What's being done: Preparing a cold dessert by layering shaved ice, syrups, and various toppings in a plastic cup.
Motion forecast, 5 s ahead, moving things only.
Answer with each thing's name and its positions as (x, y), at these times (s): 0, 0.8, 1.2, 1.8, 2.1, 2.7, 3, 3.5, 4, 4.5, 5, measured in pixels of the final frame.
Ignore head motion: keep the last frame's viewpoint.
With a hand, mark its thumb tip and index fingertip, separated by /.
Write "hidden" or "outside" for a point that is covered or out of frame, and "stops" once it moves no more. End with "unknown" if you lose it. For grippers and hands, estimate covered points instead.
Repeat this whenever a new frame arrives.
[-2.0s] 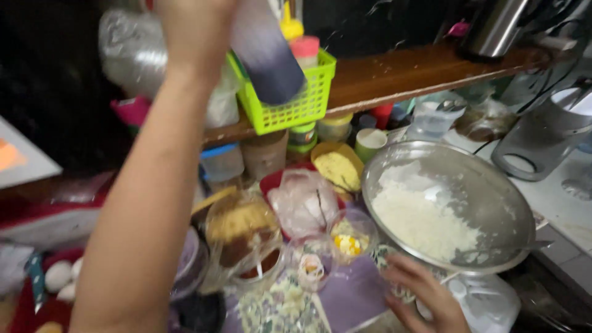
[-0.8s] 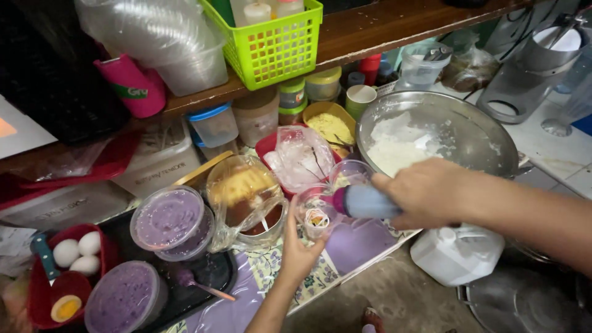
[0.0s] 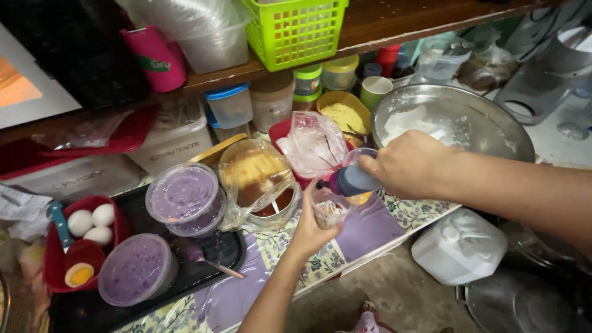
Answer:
purple-capped squeeze bottle: (357, 179) (375, 179) (381, 180) (384, 183) (390, 181) (399, 185) (401, 186) (417, 195) (414, 223) (303, 183) (308, 181)
clear plastic dessert cup: (329, 203) (336, 202) (339, 203) (337, 204) (349, 204) (345, 205) (350, 207) (346, 213) (271, 206) (240, 230) (322, 178)
left hand: (345, 227)/(316, 180) (343, 229)/(320, 183) (340, 233)/(318, 180) (350, 232)/(331, 185) (351, 232)/(331, 184) (349, 232)/(327, 188) (350, 235)/(329, 192) (359, 237)/(336, 193) (298, 233)/(258, 189) (271, 258)/(241, 225) unknown
right hand: (390, 178)/(375, 164) (404, 181)/(392, 167) (410, 183)/(396, 169) (409, 182)/(398, 171) (408, 178)/(401, 170) (428, 198)/(415, 177) (431, 200)/(415, 177) (445, 218)/(435, 185) (411, 254)/(402, 213) (292, 206)/(308, 173) (407, 193)/(405, 185)

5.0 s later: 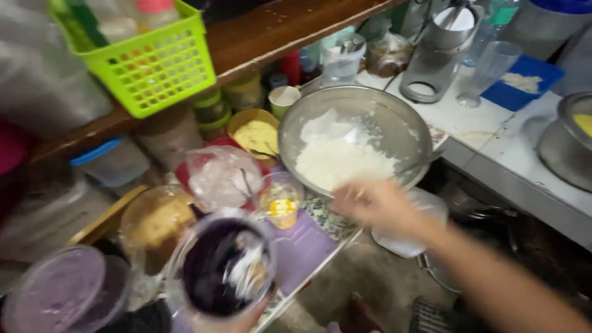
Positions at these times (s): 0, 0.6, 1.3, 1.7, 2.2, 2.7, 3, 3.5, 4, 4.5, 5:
clear plastic dessert cup: (240, 229) (323, 134) (292, 118) (301, 127) (312, 124) (303, 126) (302, 122) (318, 121) (305, 140) outside outside
metal serving spoon: (416, 165) (401, 147) (372, 159) (377, 89) (366, 134) (359, 164) (378, 144) (364, 121) (374, 171) (335, 224) (302, 249)
right hand: (336, 215)/(334, 204) (409, 151)/(405, 147) (387, 162)/(385, 156) (397, 101)/(397, 93) (406, 137)/(407, 135) (366, 171)/(365, 167) (392, 147)/(391, 144) (381, 128)/(380, 121) (389, 195)/(386, 187) (353, 231)/(351, 216) (325, 249)/(325, 226)

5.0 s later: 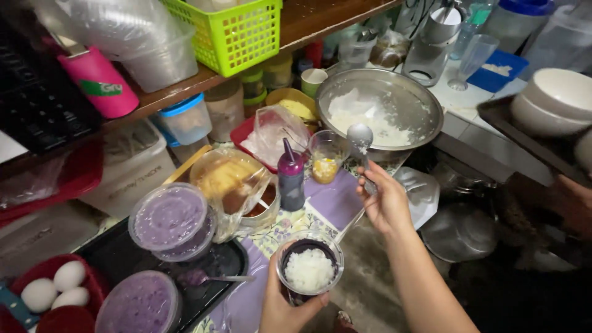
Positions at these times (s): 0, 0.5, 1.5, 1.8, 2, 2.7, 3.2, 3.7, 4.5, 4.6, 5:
left hand: (327, 295)/(293, 242) (325, 307)/(288, 249) (327, 302)/(291, 246) (330, 302)/(293, 246) stops
right hand: (370, 173)/(365, 160) (366, 171)/(362, 160) (365, 172)/(360, 163) (365, 172)/(360, 162) (365, 171)/(360, 162) (368, 171)/(361, 163) (372, 170)/(366, 161) (385, 167)/(379, 156) stops

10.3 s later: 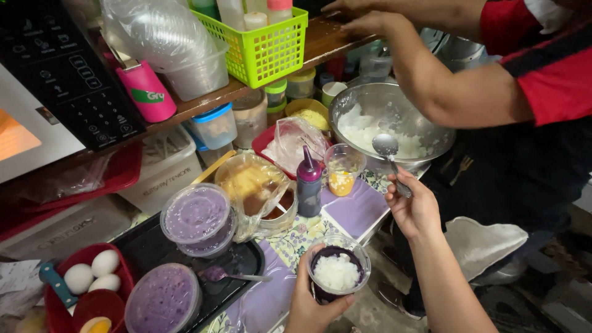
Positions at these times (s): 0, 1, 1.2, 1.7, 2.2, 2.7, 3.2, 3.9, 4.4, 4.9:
clear plastic dessert cup: (338, 270) (339, 269) (344, 263) (372, 190) (398, 152) (412, 150) (413, 151) (383, 103) (385, 87) (374, 92)
metal serving spoon: (393, 165) (398, 156) (406, 146) (410, 134) (390, 139) hidden hidden (414, 113) (416, 71) (403, 105)
left hand: (350, 298)/(320, 246) (353, 300)/(322, 240) (354, 293)/(325, 235) (388, 213)/(358, 173) (407, 167)/(376, 138) (418, 171)/(386, 136) (421, 171)/(390, 138) (399, 118)/(369, 93) (393, 102)/(365, 80) (391, 105)/(358, 86)
right hand: (403, 176)/(396, 166) (410, 168)/(404, 159) (421, 158)/(413, 150) (419, 136)/(419, 134) (404, 145)/(396, 141) (405, 144)/(406, 148) (411, 149)/(411, 149) (430, 116)/(421, 114) (440, 74)/(432, 69) (425, 120)/(419, 118)

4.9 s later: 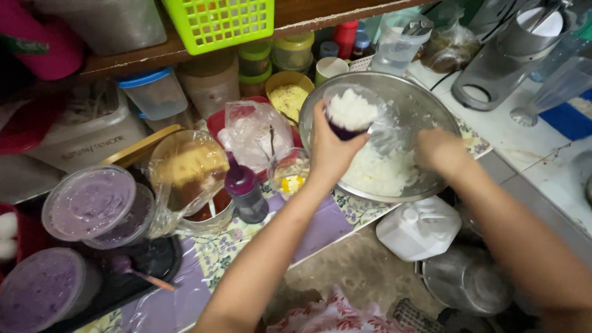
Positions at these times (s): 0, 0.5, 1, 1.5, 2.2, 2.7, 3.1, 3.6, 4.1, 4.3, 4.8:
clear plastic dessert cup: (352, 113) (341, 115) (348, 122) (353, 98) (348, 103) (360, 101) (376, 100) (369, 102) (379, 110) (374, 110) (374, 107)
metal serving spoon: (396, 133) (379, 161) (430, 92) (414, 124) (392, 152) (439, 79) (400, 99) (437, 109) (404, 121) (424, 104) (421, 91)
left hand: (369, 137)/(331, 99) (363, 134)/(317, 102) (361, 140)/(324, 103) (371, 119)/(334, 89) (364, 117)/(322, 87) (369, 119)/(335, 83) (388, 119)/(352, 85) (382, 111)/(348, 85) (390, 133)/(367, 87) (385, 132)/(362, 86) (388, 127)/(360, 82)
right hand: (426, 153)/(422, 147) (395, 165)/(384, 161) (452, 117)/(445, 103) (432, 158)/(423, 131) (412, 150)/(400, 152) (463, 99)/(450, 92) (434, 141)/(419, 114) (464, 145)/(450, 119) (438, 137)/(422, 125) (455, 123)/(432, 112) (452, 110)/(434, 99)

